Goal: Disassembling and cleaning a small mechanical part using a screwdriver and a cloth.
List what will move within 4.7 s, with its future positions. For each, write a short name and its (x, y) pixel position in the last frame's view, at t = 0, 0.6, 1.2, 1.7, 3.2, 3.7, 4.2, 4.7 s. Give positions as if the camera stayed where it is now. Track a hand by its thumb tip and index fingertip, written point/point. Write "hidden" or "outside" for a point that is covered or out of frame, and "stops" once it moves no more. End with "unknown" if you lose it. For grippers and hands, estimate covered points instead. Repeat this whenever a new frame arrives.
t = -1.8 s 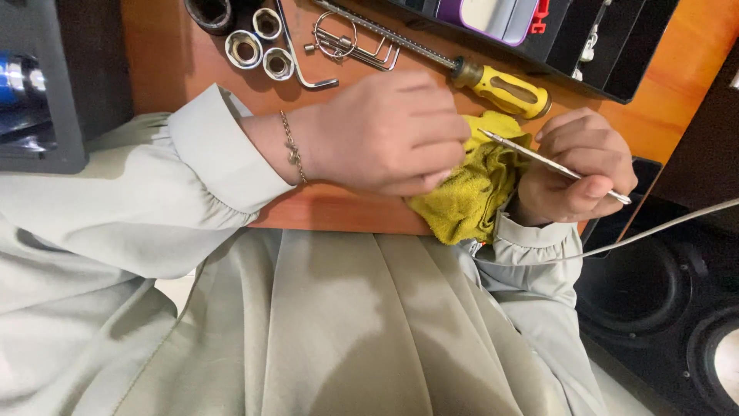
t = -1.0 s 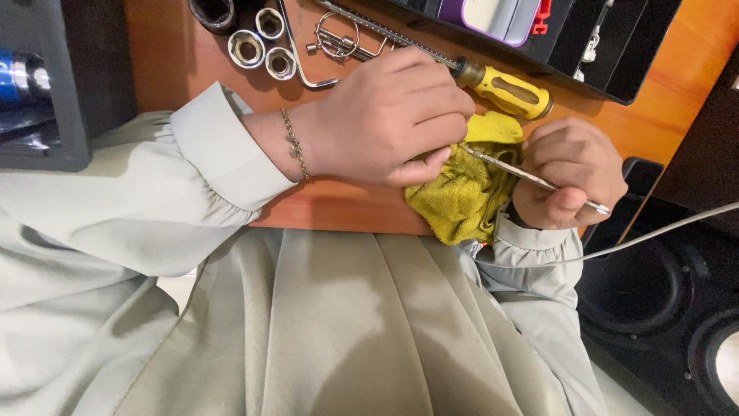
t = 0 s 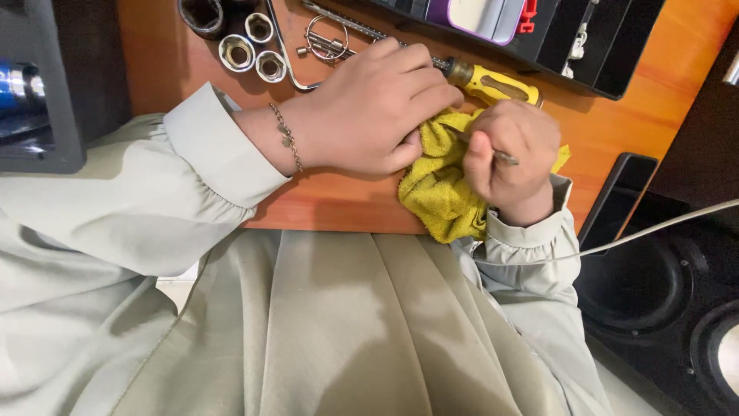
thin metal screwdriver shaft: (491, 151) (464, 126) (493, 148) (496, 144) (478, 152) (490, 159) stops
left hand: (412, 132)/(452, 101) (421, 120)/(452, 88) (419, 126)/(458, 103) (417, 127)/(458, 103) (417, 135)/(463, 93) (418, 140)/(462, 101) (421, 139)/(461, 104) (434, 153)/(481, 95)
right hand: (475, 125)/(480, 134) (442, 106)/(457, 114) (494, 137)/(488, 140) (503, 129)/(497, 137) (468, 168)/(460, 141) (488, 164)/(475, 145) (478, 143)/(471, 140) (460, 145)/(455, 131)

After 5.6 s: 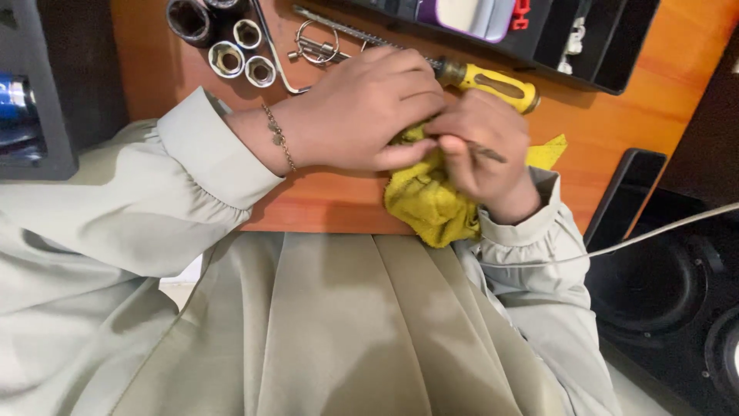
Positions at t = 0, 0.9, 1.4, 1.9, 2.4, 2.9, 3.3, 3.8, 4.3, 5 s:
thin metal screwdriver shaft: (470, 146) (488, 157) (477, 147) (506, 152) (499, 156) (486, 165) (489, 158) stops
left hand: (425, 149)/(436, 110) (424, 159)/(436, 121) (420, 148)/(430, 117) (430, 149)/(450, 109) (410, 154)/(443, 111) (416, 149)/(451, 106) stops
right hand: (430, 134)/(433, 131) (458, 143)/(450, 140) (450, 137)/(443, 133) (479, 144)/(460, 128) (480, 151)/(463, 136) (465, 164)/(453, 143) (469, 154)/(454, 135) (470, 149)/(456, 130) (462, 142)/(452, 126) (463, 142)/(451, 137)

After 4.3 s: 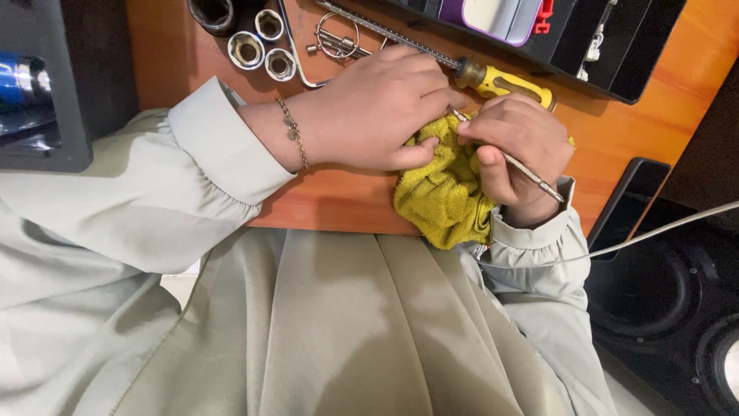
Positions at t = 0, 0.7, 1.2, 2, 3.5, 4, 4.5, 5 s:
thin metal screwdriver shaft: (507, 156) (509, 157) (508, 158) (504, 157) (509, 164) (531, 144) (495, 165) (514, 156)
left hand: (431, 148)/(462, 105) (431, 150)/(464, 105) (429, 150)/(462, 108) (429, 149)/(461, 106) (428, 147)/(466, 105) (428, 148)/(467, 99) (427, 139)/(469, 92) (428, 142)/(474, 94)
right hand: (480, 142)/(469, 125) (481, 142)/(467, 136) (478, 137)/(467, 135) (466, 136)/(464, 133) (467, 153)/(469, 142) (500, 143)/(518, 128) (482, 170)/(476, 148) (503, 152)/(485, 142)

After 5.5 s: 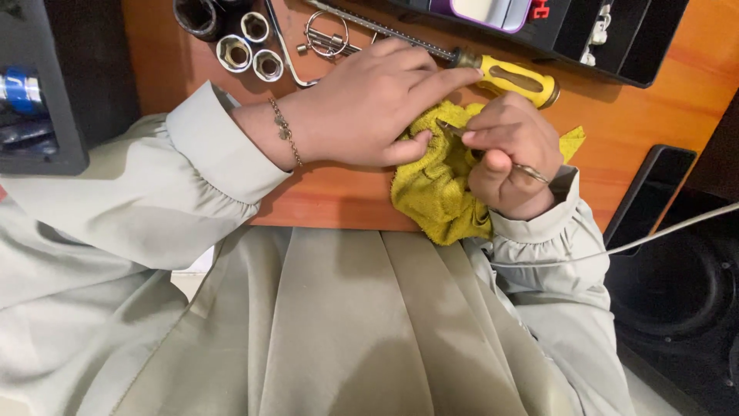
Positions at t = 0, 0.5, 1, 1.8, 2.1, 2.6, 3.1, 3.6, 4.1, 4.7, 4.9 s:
thin metal screwdriver shaft: (494, 154) (494, 145) (500, 165) (496, 144) (489, 115) (486, 98) (479, 100) (482, 102) (484, 124) outside outside
yellow cloth: (440, 179) (443, 192) (450, 216) (432, 187) (420, 178) (413, 170) (409, 168) (411, 166) (409, 172) (412, 157) (414, 154)
left hand: (426, 134)/(476, 68) (429, 141)/(476, 78) (441, 157)/(492, 104) (418, 121)/(480, 52) (412, 101)/(479, 29) (406, 82)/(476, 7) (407, 74)/(471, 6) (411, 65)/(479, 4) (413, 93)/(448, 59) (418, 6)/outside (416, 18)/outside
right hand: (481, 145)/(474, 133) (472, 133)/(471, 130) (486, 142)/(484, 147) (495, 130)/(482, 121) (473, 87)/(466, 95) (472, 69)/(465, 75) (463, 73)/(460, 80) (473, 79)/(465, 79) (469, 114)/(461, 103) (394, 79)/outside (406, 70)/(438, 4)

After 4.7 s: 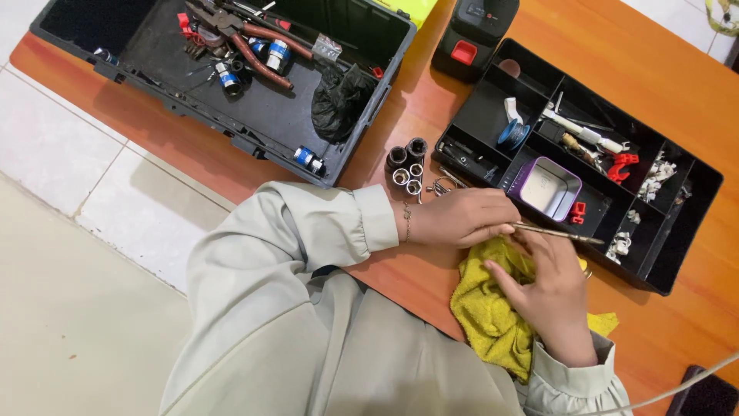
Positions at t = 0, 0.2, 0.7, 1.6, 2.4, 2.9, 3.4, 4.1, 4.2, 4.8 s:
left hand: (509, 233)/(515, 224) (507, 238)/(508, 230) (508, 240)/(503, 236) (507, 238)/(498, 235) (508, 240)/(498, 238) (510, 240)/(501, 235) (492, 248)/(512, 236) (495, 249)/(506, 238) (496, 250)/(503, 241) (500, 259)/(508, 249)
right hand: (490, 262)/(522, 226) (497, 260)/(519, 235) (506, 258)/(515, 245) (502, 260)/(511, 245) (497, 266)/(503, 257) (500, 268)/(504, 260) (527, 259)/(539, 255) (512, 256)/(524, 234) (513, 258)/(526, 240) (516, 263)/(523, 252)

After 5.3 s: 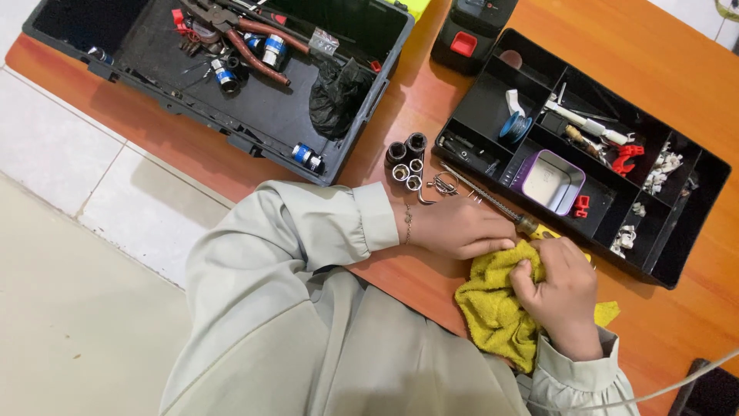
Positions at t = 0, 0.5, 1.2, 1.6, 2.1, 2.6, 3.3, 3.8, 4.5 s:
thin metal screwdriver shaft: hidden hidden (514, 230) (512, 215) (513, 231) hidden hidden hidden hidden
left hand: (507, 251)/(508, 242) (506, 249)/(498, 241) (505, 212)/(493, 225) (502, 184)/(495, 202) (506, 218)/(506, 217) (505, 253)/(503, 245) (503, 258)/(510, 247) stops
right hand: (524, 260)/(531, 248) (520, 262)/(528, 251) (527, 261)/(537, 253) (527, 260)/(537, 252) (522, 260)/(533, 250) (515, 262)/(524, 253) (512, 260)/(529, 262) stops

